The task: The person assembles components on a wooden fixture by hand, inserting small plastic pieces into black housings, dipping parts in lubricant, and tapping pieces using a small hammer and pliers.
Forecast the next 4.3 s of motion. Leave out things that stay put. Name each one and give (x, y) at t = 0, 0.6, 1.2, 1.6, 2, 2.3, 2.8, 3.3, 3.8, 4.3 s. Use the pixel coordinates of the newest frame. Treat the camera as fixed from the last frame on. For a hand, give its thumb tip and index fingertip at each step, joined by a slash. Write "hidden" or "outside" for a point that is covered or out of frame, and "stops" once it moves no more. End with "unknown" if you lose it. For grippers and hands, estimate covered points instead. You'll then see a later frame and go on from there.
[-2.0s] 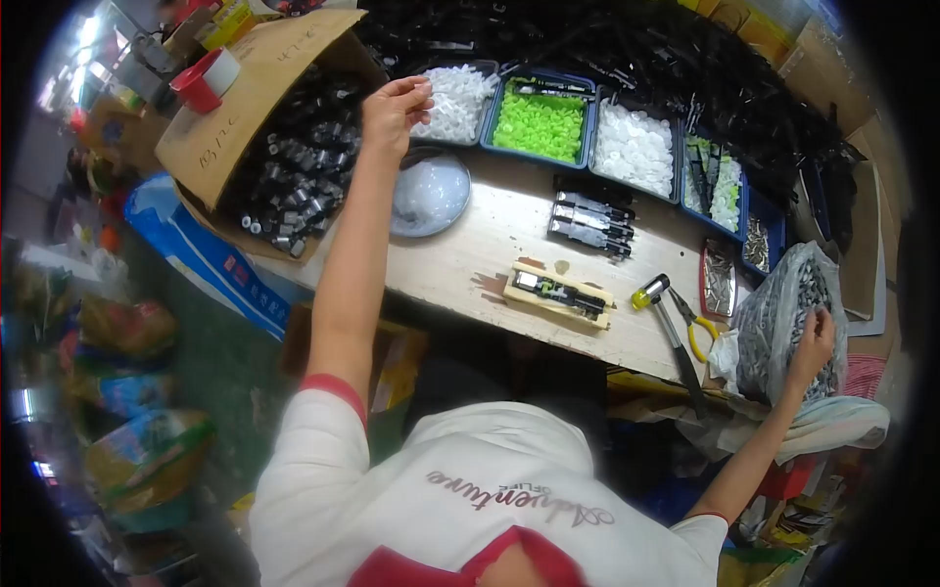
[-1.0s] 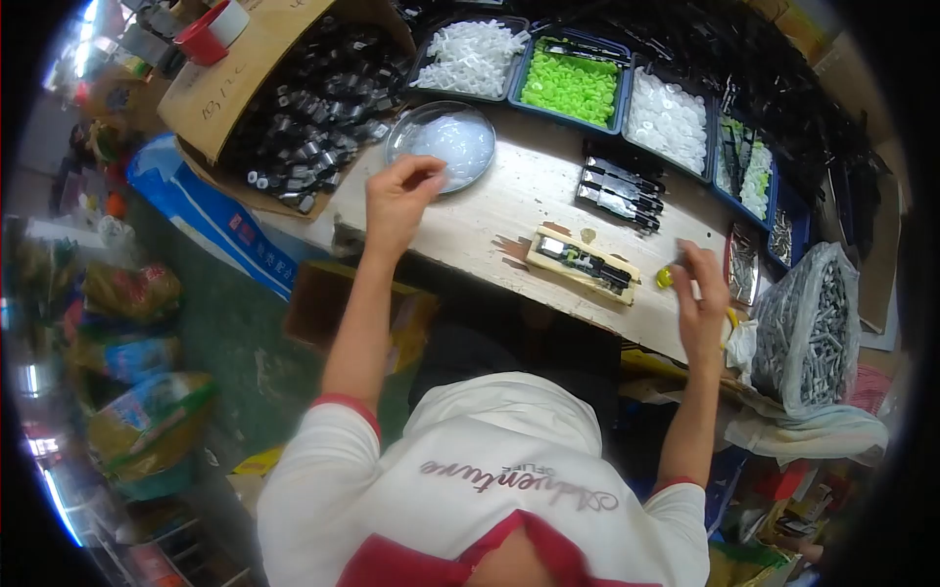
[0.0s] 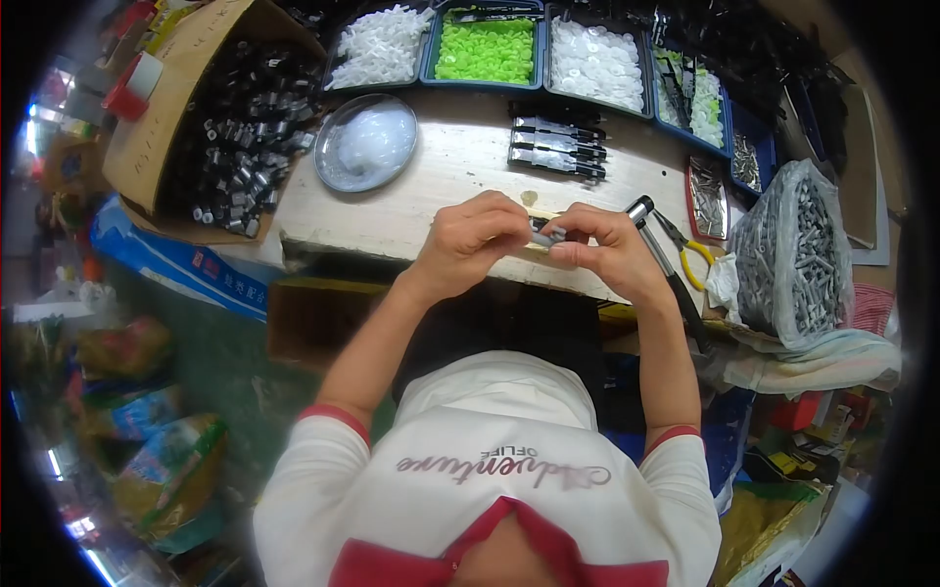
black housing cover: (673, 94) (673, 94) (673, 94) (673, 94) (673, 94) (673, 94) (673, 94) (674, 83) (689, 89) (499, 214)
grey cylindrical rod part: (545, 238) (566, 230) (556, 227) (555, 227) (557, 230) (553, 230) (556, 231) (557, 233) (557, 233) hidden
left hand: (515, 241)/(525, 232) (524, 234)/(525, 216) (528, 232)/(529, 215) (529, 233)/(528, 216) (526, 233)/(532, 227) (525, 233)/(532, 228) (528, 233)/(533, 228) (527, 233)/(535, 226) (525, 235)/(533, 222) (485, 228)/(489, 193)
right hand: (554, 252)/(547, 230) (594, 241)/(591, 228) (583, 237)/(580, 223) (582, 235)/(576, 221) (585, 242)/(578, 224) (596, 250)/(571, 232) (597, 249)/(575, 237) (676, 117)/(677, 107) (700, 92)/(706, 74) (524, 231)/(519, 208)

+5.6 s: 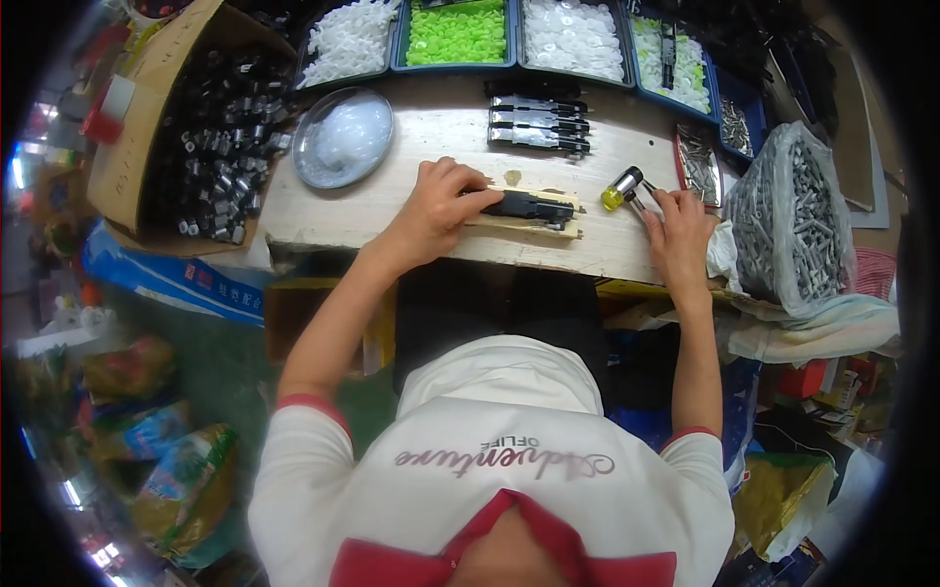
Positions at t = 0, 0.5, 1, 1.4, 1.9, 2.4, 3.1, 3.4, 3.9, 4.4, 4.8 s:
yellow-faced small hammer: (646, 205) (646, 205) (646, 205) (646, 205) (646, 205) (646, 205) (646, 205) (646, 205) (651, 229) (613, 238) (599, 247)
left hand: (461, 213)/(500, 197) (457, 215)/(497, 195) (460, 215)/(496, 201) (462, 215)/(500, 202) (460, 214)/(501, 204) (461, 216)/(499, 203) (459, 219)/(499, 201) (460, 215)/(500, 206) (458, 217)/(510, 205) (470, 215)/(512, 203) (481, 217)/(510, 201)
right hand: (651, 213)/(657, 193) (638, 220)/(643, 200) (637, 218)/(642, 201) (638, 218)/(641, 201) (640, 218)/(641, 198) (610, 229)/(604, 211) (583, 244)/(559, 225) (583, 240)/(566, 225) (639, 220)/(641, 200) (592, 224)/(596, 212) (580, 232)/(581, 216)

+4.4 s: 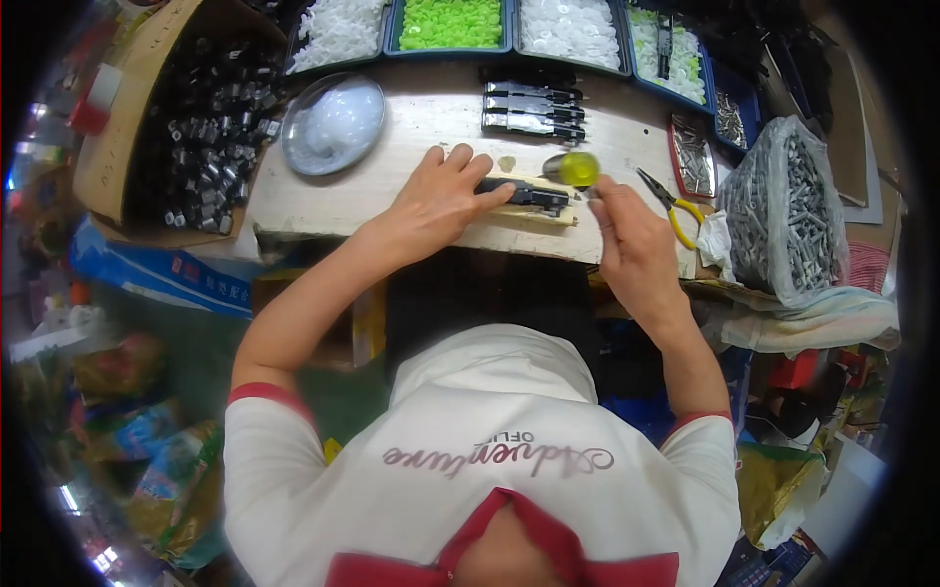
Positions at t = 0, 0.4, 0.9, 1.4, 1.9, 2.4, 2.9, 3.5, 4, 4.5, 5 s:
yellow-faced small hammer: (617, 223) (599, 233) (615, 228) (578, 213) (582, 181) (547, 208) (570, 205) (636, 204) (670, 188) stops
black housing base with inner parts: (521, 197) (521, 197) (521, 197) (521, 197) (521, 197) (521, 197) (521, 197) (521, 197) (537, 193) (544, 203) (565, 244)
black housing cover: (520, 192) (520, 192) (520, 192) (520, 192) (520, 192) (520, 192) (520, 192) (520, 192) (543, 192) (549, 204) (571, 246)
left hand: (464, 201)/(507, 189) (476, 203)/(505, 187) (477, 203)/(504, 188) (466, 195)/(492, 150) (496, 230)/(509, 200) (521, 266)/(531, 238) (510, 263)/(524, 242) (500, 209)/(512, 186) (503, 194)/(525, 174) (534, 179)/(548, 154) (562, 216)/(572, 186)
right hand: (591, 210)/(595, 198) (577, 218)/(578, 203) (586, 209)/(586, 191) (552, 198)/(546, 179) (531, 157)/(530, 148) (494, 196)/(479, 166) (513, 196)/(509, 178) (622, 181)/(615, 163) (687, 184)/(683, 174) (683, 264)/(687, 255) (685, 260)/(688, 251)

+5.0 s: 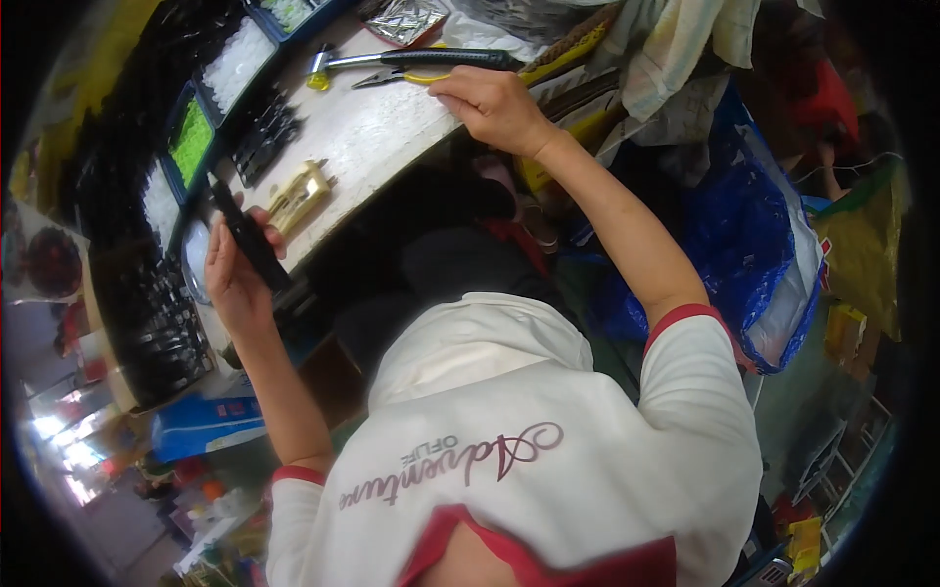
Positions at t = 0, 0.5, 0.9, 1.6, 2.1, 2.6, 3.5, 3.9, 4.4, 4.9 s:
black housing base with inner parts: (248, 238) (316, 230) (335, 223) (333, 219) (328, 243) (306, 358) (297, 374) (277, 380) (266, 392) (259, 376)
black housing cover: (248, 236) (316, 228) (335, 221) (333, 218) (327, 241) (305, 357) (297, 373) (277, 379) (266, 391) (259, 375)
left hand: (222, 230)/(237, 195) (237, 223)/(254, 203) (239, 225)/(254, 208) (223, 240)/(238, 212) (238, 283)/(233, 258) (224, 358)/(220, 339) (237, 357)/(232, 339) (241, 350)/(236, 333) (232, 361)/(228, 343) (228, 362)/(221, 336)
right hand: (444, 98)/(435, 89) (441, 92)/(430, 86) (433, 94)/(423, 89) (435, 104)/(426, 99) (483, 153)/(475, 149) (390, 163)/(377, 162) (405, 160)/(391, 157) (386, 170)/(378, 166) (415, 156)/(407, 155) (511, 151)/(510, 156)

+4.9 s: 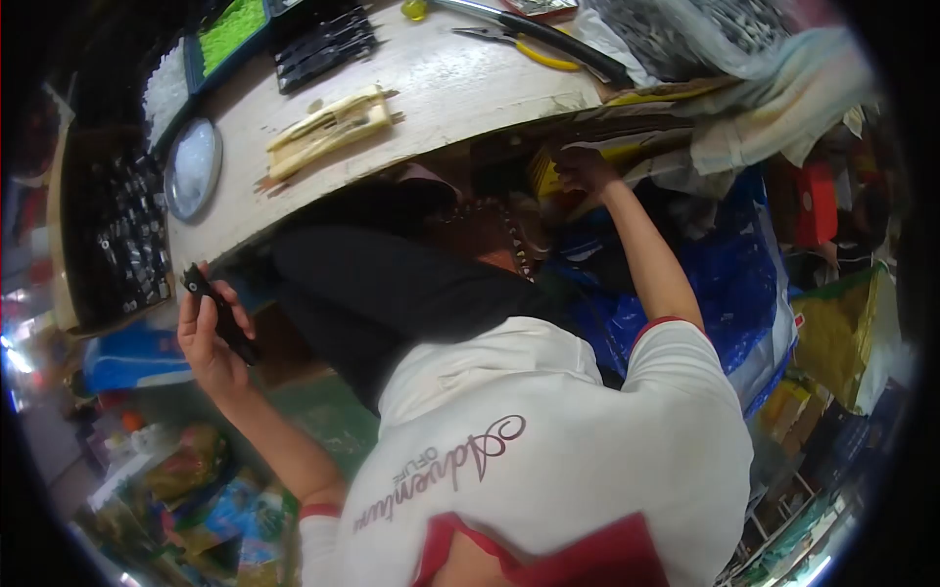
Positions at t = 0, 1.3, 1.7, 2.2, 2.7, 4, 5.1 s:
black housing base with inner parts: (222, 317) (231, 141) (236, 87) (241, 72) (252, 88) (294, 170) (270, 153)
black housing cover: (222, 316) (231, 139) (237, 86) (241, 70) (252, 86) (294, 168) (270, 151)
tiny metal spring: hidden hidden hidden hidden hidden (435, 60) (297, 120)
left hand: (207, 298)/(203, 262) (217, 105)/(242, 88) (223, 58)/(246, 45) (231, 50)/(253, 36) (243, 51)/(268, 36) (276, 132)/(297, 110) (286, 127)/(283, 98)

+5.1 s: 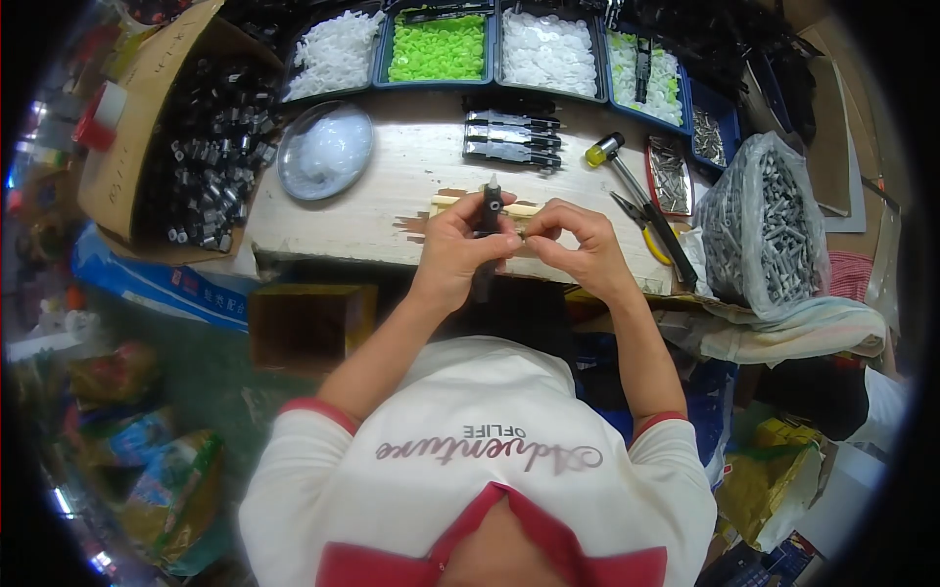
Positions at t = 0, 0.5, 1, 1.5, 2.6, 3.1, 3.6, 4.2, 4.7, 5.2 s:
small grey cap: (577, 221) (577, 221) (577, 221) (577, 221) (577, 221) (550, 217) (514, 211) (505, 215) stops
left hand: (518, 241)/(512, 203) (515, 240)/(514, 198) (517, 245)/(519, 199) (511, 232)/(517, 204) (489, 216)/(518, 215) (486, 214)/(516, 211) (482, 215)/(507, 216) (484, 216)/(505, 204) (491, 225)/(499, 197) (491, 225)/(499, 197)
right hand: (532, 243)/(534, 237) (530, 241)/(537, 234) (520, 239)/(524, 231) (516, 237)/(528, 236) (594, 222)/(593, 208) (559, 223)/(558, 216) (520, 221)/(523, 212) (518, 220)/(517, 214) (520, 229)/(521, 227) (520, 226)/(520, 225)

